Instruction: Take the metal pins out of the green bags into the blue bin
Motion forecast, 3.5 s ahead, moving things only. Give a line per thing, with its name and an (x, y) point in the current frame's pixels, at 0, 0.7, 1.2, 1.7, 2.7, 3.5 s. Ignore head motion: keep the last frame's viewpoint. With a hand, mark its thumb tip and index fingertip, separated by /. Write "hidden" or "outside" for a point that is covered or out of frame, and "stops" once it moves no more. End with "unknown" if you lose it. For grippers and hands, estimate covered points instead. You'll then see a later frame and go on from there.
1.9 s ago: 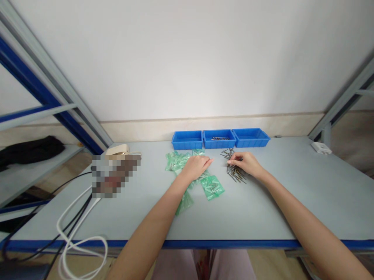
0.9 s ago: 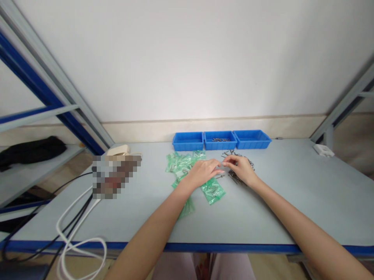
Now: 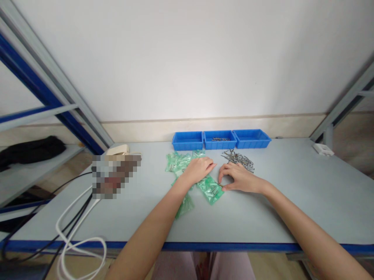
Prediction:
metal pin: (221, 185) (221, 161) (217, 162) (220, 162) (209, 158) (208, 160)
left hand: (215, 165)/(211, 169) (216, 163)/(217, 164) (216, 162)/(216, 163) (216, 163)/(216, 164) (210, 158)/(211, 159) (211, 160)/(212, 161)
right hand: (222, 190)/(221, 184) (225, 166)/(223, 160) (227, 167)/(230, 159) (227, 164)/(224, 163) (225, 187)/(220, 170) (226, 187)/(221, 173)

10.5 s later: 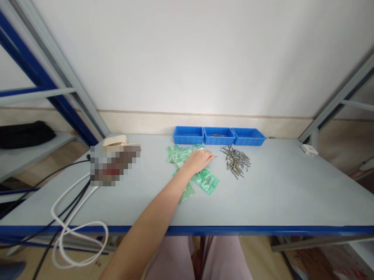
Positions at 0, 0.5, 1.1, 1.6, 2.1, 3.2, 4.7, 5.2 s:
metal pin: (214, 156) (215, 157) (214, 155) (217, 153) (217, 153) (219, 147) hidden hidden
left hand: (213, 157)/(211, 160) (213, 157)/(211, 160) (213, 156)/(212, 159) (216, 153)/(215, 159) (215, 152)/(213, 160) (213, 148)/(211, 158) (212, 153)/(214, 147) (210, 152)/(210, 153)

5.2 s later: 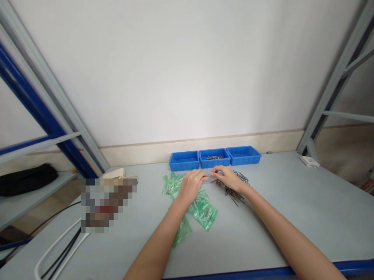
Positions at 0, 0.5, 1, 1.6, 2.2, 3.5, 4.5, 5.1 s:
right hand: (210, 173)/(211, 177) (211, 170)/(215, 179) (211, 174)/(212, 176) (211, 171)/(212, 174) (210, 175)/(210, 174) (214, 177)/(214, 179) (212, 173)/(212, 179) (212, 173)/(217, 184)

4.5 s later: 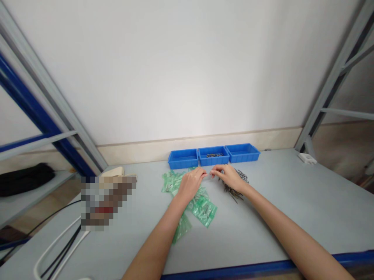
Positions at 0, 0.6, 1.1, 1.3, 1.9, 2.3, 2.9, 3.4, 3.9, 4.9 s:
metal pin: (209, 173) (209, 172) (209, 173) (210, 173) (212, 155) hidden hidden hidden hidden hidden
metal pin: hidden hidden hidden hidden hidden hidden (214, 177) (209, 171) stops
right hand: (211, 171)/(211, 176) (211, 170)/(216, 182) (211, 171)/(217, 182) (212, 169)/(219, 183) (215, 149)/(218, 161) (215, 172)/(215, 172) (216, 178)/(212, 177) (210, 169)/(213, 171) (213, 173)/(211, 173) (213, 171)/(213, 175)

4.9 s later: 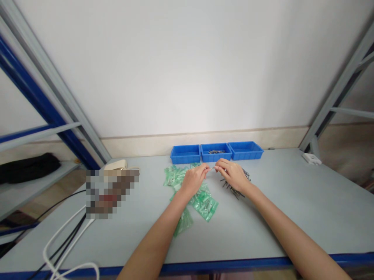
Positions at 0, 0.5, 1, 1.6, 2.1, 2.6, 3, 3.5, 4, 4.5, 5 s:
metal pin: hidden hidden hidden hidden hidden (219, 178) (213, 174) (212, 172) (211, 170) (213, 169) (214, 168)
right hand: (216, 167)/(215, 171) (215, 167)/(216, 172) (216, 167)/(218, 176) (213, 158)/(219, 171) (222, 172)/(221, 170) (220, 177)/(220, 178) (216, 173)/(215, 175) (214, 172)/(215, 173) (215, 171)/(215, 170) (216, 170)/(216, 172) (217, 167)/(223, 176)

